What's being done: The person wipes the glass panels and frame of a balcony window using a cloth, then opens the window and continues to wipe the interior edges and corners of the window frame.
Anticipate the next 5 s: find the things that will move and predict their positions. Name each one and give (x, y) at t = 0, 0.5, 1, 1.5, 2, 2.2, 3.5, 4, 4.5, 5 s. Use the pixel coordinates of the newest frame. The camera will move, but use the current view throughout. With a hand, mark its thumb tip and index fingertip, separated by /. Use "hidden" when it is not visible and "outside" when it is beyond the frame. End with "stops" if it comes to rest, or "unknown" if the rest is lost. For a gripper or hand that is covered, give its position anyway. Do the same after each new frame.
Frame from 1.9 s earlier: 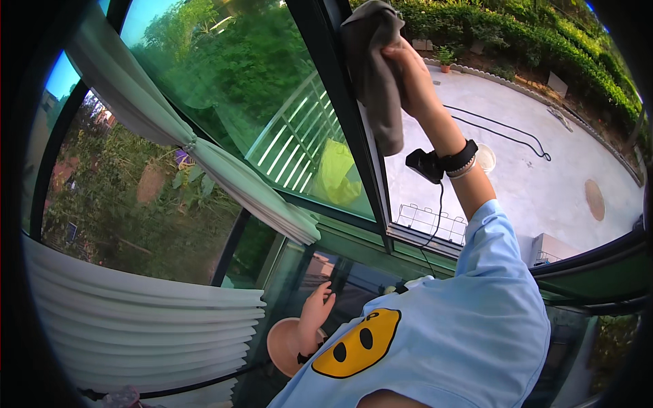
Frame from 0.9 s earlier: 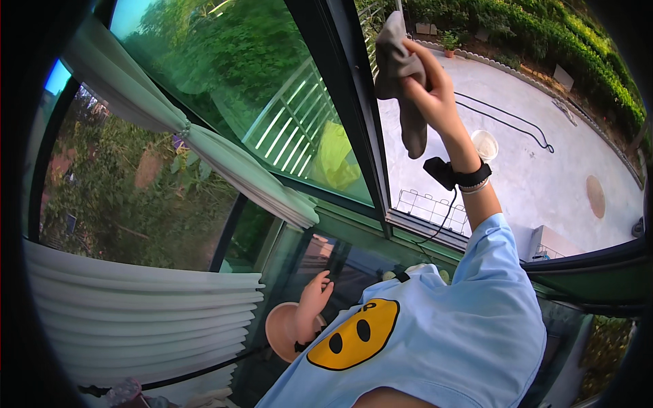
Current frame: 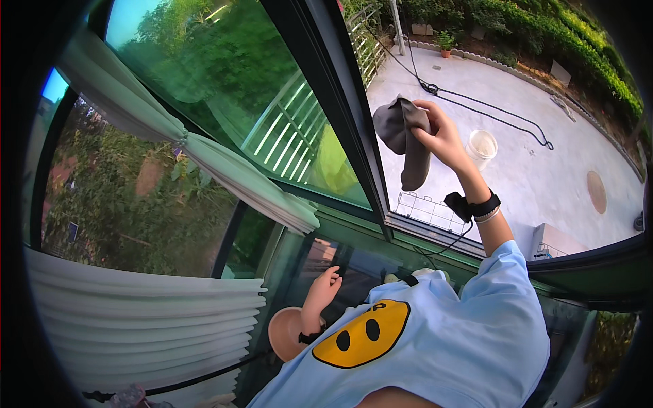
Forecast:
gray-brown cleaning cloth: (403, 133) (408, 82) outside outside outside outside (360, 155) (366, 159) (361, 126) (355, 90)
left hand: (341, 280)/(337, 268) (389, 302)/(394, 295) (409, 296)/(416, 290) (429, 285)/(433, 281) (417, 264)/(416, 259) (404, 263)/(402, 257) (386, 271)/(387, 263) (370, 263)/(373, 256) (365, 244)/(369, 239) (350, 243)/(355, 239)
right hand: (417, 134)/(411, 107) (410, 96)/(423, 61) (322, 42)/outside outside unknown

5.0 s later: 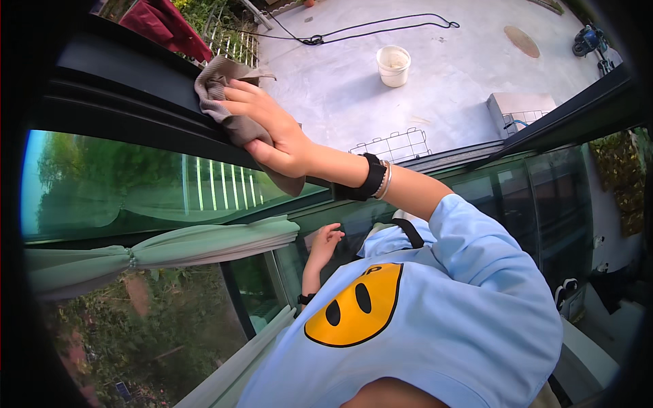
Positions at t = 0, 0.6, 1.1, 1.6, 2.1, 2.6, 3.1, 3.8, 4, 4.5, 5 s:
gray-brown cleaning cloth: (233, 105) (318, 154) (334, 178) (268, 134) (287, 143) (336, 179) (310, 164) (324, 171) (334, 182) (281, 152) (189, 123)
left hand: (338, 233)/(339, 225) (328, 237)/(329, 231) (326, 247)/(327, 239) (330, 249)/(332, 244) (331, 253)/(331, 246) (335, 258)/(335, 250) (343, 257)/(342, 248) (351, 253)/(349, 244) (358, 250)/(356, 243) stops
right hand: (250, 151)/(222, 106) (318, 179)/(310, 154) (327, 177)/(325, 163) (255, 161)/(255, 124) (283, 170)/(278, 140) (330, 179)/(330, 165) (304, 171)/(300, 155) (319, 173)/(308, 162) (327, 177)/(319, 169) (288, 169)/(273, 149) (207, 173)/(168, 116)

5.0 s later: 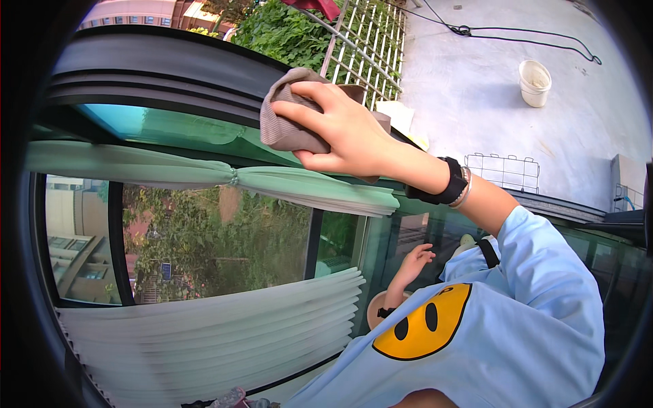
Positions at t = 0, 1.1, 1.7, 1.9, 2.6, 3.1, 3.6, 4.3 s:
gray-brown cleaning cloth: (296, 112) (300, 113) (383, 149) (400, 160) (385, 150) (261, 125) (305, 134) (386, 162)
left hand: (428, 254)/(431, 245) (454, 256)/(454, 247) (450, 260)/(452, 251) (452, 266)/(453, 260) (453, 262)/(455, 255) (446, 245)/(443, 233) (343, 167)/(303, 166) (396, 192)/(384, 190)
right hand: (305, 151)/(279, 106) (308, 148)/(281, 109) (387, 177)/(371, 148) (402, 187)/(390, 160) (394, 175)/(372, 149) (231, 133)/(194, 90) (263, 133)/(252, 105) (383, 179)/(371, 155)

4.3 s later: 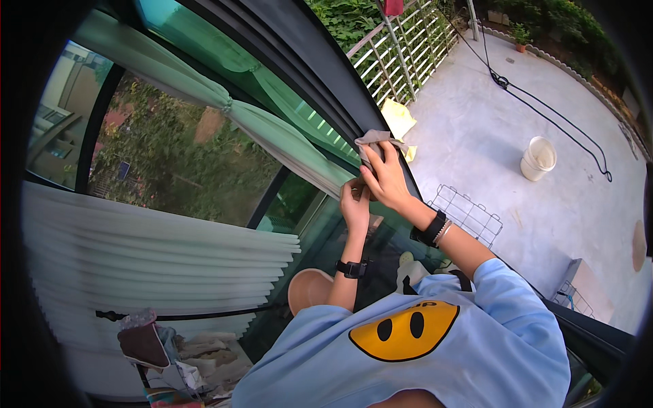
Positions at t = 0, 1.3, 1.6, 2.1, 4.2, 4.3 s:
gray-brown cleaning cloth: (371, 155) (388, 167) (353, 124) (281, 42) (393, 176) (394, 178)
left hand: (367, 185)/(357, 178) (363, 213)/(367, 206) (364, 204)/(365, 193) (371, 216)/(369, 202) (366, 193)/(371, 189) (369, 196)/(374, 193)
right hand: (362, 168)/(362, 143) (371, 185)/(371, 166) (344, 153)/(336, 122) (242, 66)/(226, 21) (371, 189)/(374, 173) (374, 192)/(377, 177)

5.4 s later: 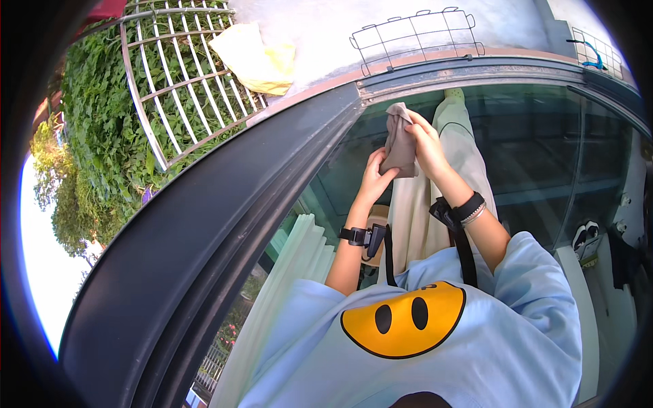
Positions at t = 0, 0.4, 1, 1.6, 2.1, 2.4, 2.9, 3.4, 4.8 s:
gray-brown cleaning cloth: (399, 143) (395, 149) (388, 147) (399, 145) (396, 206) (390, 229) (394, 183) (363, 299) (389, 190)
left hand: (396, 168)/(389, 150) (394, 161)/(393, 153) (388, 159)/(377, 153) (402, 156)/(394, 155) (410, 235)/(389, 219) (421, 270)/(396, 252) (396, 199)/(385, 186) (390, 326)/(368, 310) (395, 202)/(386, 200)
right hand: (408, 126)/(399, 112) (375, 117)/(376, 105) (375, 114)/(376, 99) (368, 116)/(372, 116) (348, 161)/(344, 152) (348, 197)/(330, 174) (353, 150)/(354, 120) (311, 276)/(299, 193) (351, 163)/(339, 131)

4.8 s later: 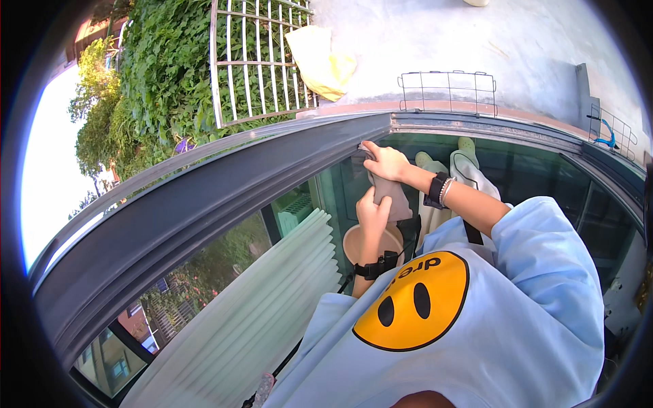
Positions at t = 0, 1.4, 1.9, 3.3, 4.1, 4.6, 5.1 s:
gray-brown cleaning cloth: (386, 189) (248, 237) (314, 212) (300, 233) (310, 225) (326, 214) (326, 216)
left hand: (387, 197)/(382, 195) (297, 243)/(273, 218) (326, 227)/(315, 219) (264, 237)/(276, 219) (303, 237)/(299, 222) (310, 240)/(307, 232) (336, 251)/(336, 244)
right hand: (366, 165)/(365, 143) (211, 262)/(175, 225) (290, 194)/(274, 163) (341, 219)/(336, 174) (323, 230)/(332, 220) (339, 198)/(342, 188) (326, 219)/(319, 195)

